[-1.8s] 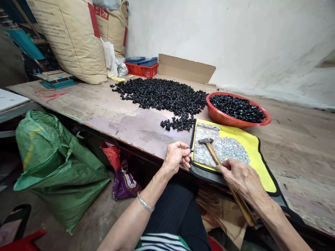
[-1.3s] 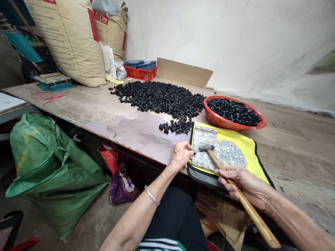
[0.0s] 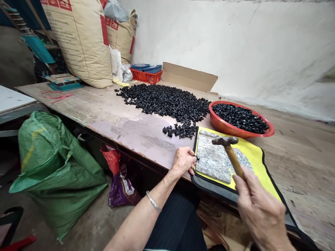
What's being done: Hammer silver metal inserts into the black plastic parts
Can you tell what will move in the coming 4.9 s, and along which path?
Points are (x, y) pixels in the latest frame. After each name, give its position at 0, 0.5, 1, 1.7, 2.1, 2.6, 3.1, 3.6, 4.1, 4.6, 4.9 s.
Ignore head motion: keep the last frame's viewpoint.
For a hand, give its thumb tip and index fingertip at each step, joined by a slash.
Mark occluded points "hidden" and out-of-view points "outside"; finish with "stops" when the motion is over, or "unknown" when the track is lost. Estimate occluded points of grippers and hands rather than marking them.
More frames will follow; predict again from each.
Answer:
wooden-handled hammer: (238, 169) (230, 174) (229, 175) (227, 178) stops
small black plastic part: (197, 158) (197, 158) (199, 158) (198, 159) (198, 159) (197, 158) (206, 179) (205, 181) (204, 184) (205, 183) (203, 176)
tiny silver metal insert: hidden (173, 219) (173, 219) hidden hidden hidden (206, 178) hidden hidden hidden (205, 176)
left hand: (196, 160)/(195, 157) (195, 160)/(195, 157) (196, 160)/(196, 159) (197, 161)/(196, 159) (197, 160)/(196, 159) (196, 160)/(198, 157) (205, 182)/(204, 178) (205, 183)/(206, 181) (206, 186)/(208, 185) (205, 185)/(206, 183) (205, 178)/(201, 176)

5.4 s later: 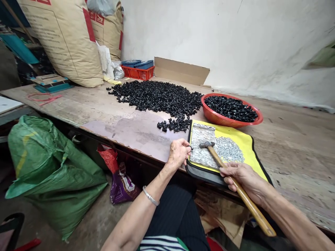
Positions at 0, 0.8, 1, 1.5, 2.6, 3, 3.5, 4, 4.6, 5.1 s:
wooden-handled hammer: (231, 179) (216, 158) (206, 159) (220, 157) (220, 157) (203, 162) (210, 157) (220, 168) stops
small black plastic part: (191, 148) (191, 150) (190, 149) (191, 149) (191, 149) (189, 148) (186, 154) (189, 166) (215, 145) hidden
left hand: (190, 150)/(190, 147) (190, 152)/(189, 150) (190, 152)/(189, 150) (190, 152)/(189, 150) (190, 152)/(189, 151) (190, 152)/(189, 150) (187, 158)/(187, 157) (187, 169)/(188, 168) (197, 175)/(196, 165) unknown
right hand: (219, 168)/(224, 169) (219, 165)/(217, 156) (216, 166)/(214, 157) (219, 167)/(218, 154) (218, 167)/(218, 154) (214, 171)/(214, 157) (215, 162)/(210, 155) (195, 167)/(191, 169) (218, 141)/(221, 148) (233, 151)/(232, 151)

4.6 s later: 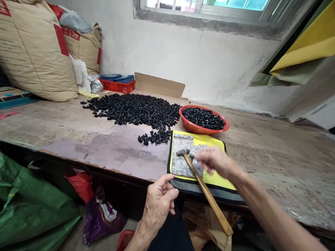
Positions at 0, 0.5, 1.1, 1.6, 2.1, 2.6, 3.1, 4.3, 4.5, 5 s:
small black plastic part: hidden hidden hidden (150, 145) (159, 151) (158, 159) (165, 183) (177, 194) (174, 191) (175, 195)
tiny silver metal insert: hidden hidden hidden (209, 160) (200, 166) (189, 174) (177, 184) (178, 191) hidden hidden
right hand: (194, 152)/(198, 159) (211, 159)/(210, 158) (211, 159)/(212, 160) (209, 161)/(210, 162) (189, 181)/(189, 186) (186, 183)/(187, 189) (179, 182)/(179, 186) (183, 191)/(181, 190) (180, 194)/(179, 195) (179, 193)/(181, 195)

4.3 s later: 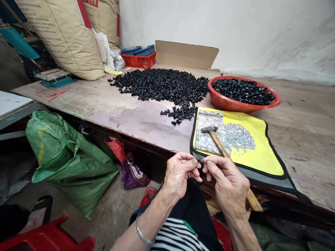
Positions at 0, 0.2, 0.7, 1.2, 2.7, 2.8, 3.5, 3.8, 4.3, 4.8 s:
wooden-handled hammer: (225, 153) (225, 153) (225, 153) (225, 153) (228, 161) (231, 163) (222, 154) (216, 156) (229, 151) (227, 151)
small black plastic part: (200, 164) (198, 161) (198, 164) (197, 167) (197, 139) (197, 140) stops
left hand: (200, 160)/(194, 159) (203, 163)/(194, 160) (205, 169)/(196, 165) (204, 171)/(197, 168) (196, 140)/(194, 138) (195, 141)/(194, 139) (194, 141)/(192, 140) stops
right hand: (207, 162)/(205, 161) (204, 164)/(203, 165) (203, 163)/(205, 165) (200, 168)/(201, 165) (220, 162)/(229, 162) (222, 159)/(230, 160) (225, 164)/(225, 162) (223, 165)/(222, 162) (232, 164)/(233, 151) (229, 165)/(230, 151)

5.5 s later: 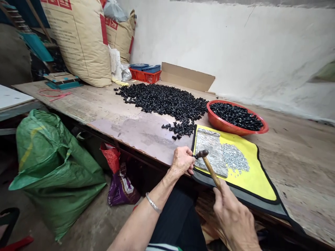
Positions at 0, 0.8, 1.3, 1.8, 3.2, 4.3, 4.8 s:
wooden-handled hammer: (215, 178) (227, 175) stops
small black plastic part: (195, 157) (203, 170) (208, 166) hidden hidden hidden hidden
small black plastic part: hidden hidden hidden hidden (193, 174) (198, 177) (197, 180)
left hand: (194, 160)/(194, 156) (201, 172)/(199, 169) (204, 172)/(201, 162) (170, 142)/(171, 143) (190, 168)/(193, 172) (205, 183)/(199, 178) (202, 184)/(198, 181)
right hand: (223, 189)/(222, 176) (214, 170)/(209, 170) (212, 162)/(215, 169) (235, 155)/(236, 154) (210, 178)/(209, 179) (202, 179)/(202, 179) (200, 180)/(201, 180)

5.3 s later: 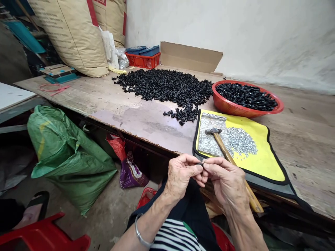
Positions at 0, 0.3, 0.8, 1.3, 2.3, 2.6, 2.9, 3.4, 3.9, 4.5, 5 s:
wooden-handled hammer: (230, 159) (230, 159) (230, 159) (230, 156) (227, 154) (240, 150) (224, 153) (233, 149) (219, 155) (217, 155) (225, 155)
small black plastic part: (201, 164) (200, 164) (199, 161) (199, 143) (199, 139) (200, 139) (199, 139) (199, 140) (198, 141) (197, 140) (191, 143)
tiny silver metal insert: hidden hidden hidden (201, 143) hidden hidden hidden hidden hidden hidden (193, 143)
left hand: (206, 165)/(201, 164) (202, 163)/(198, 163) (202, 163)/(197, 160) (202, 144)/(196, 143) (198, 142)/(197, 140) (198, 142)/(197, 140) (199, 142)/(197, 140) (198, 144)/(198, 139) (198, 144)/(197, 135) (199, 143)/(196, 134) (192, 146)/(188, 139)
right hand: (204, 163)/(206, 163) (202, 163)/(203, 164) (203, 161)/(202, 160) (228, 155)/(228, 156) (227, 161)/(226, 156) (236, 160)/(236, 148) (228, 162)/(227, 152) (232, 163)/(231, 148) (227, 164)/(225, 152) (226, 164)/(225, 154) (224, 154)/(222, 148)

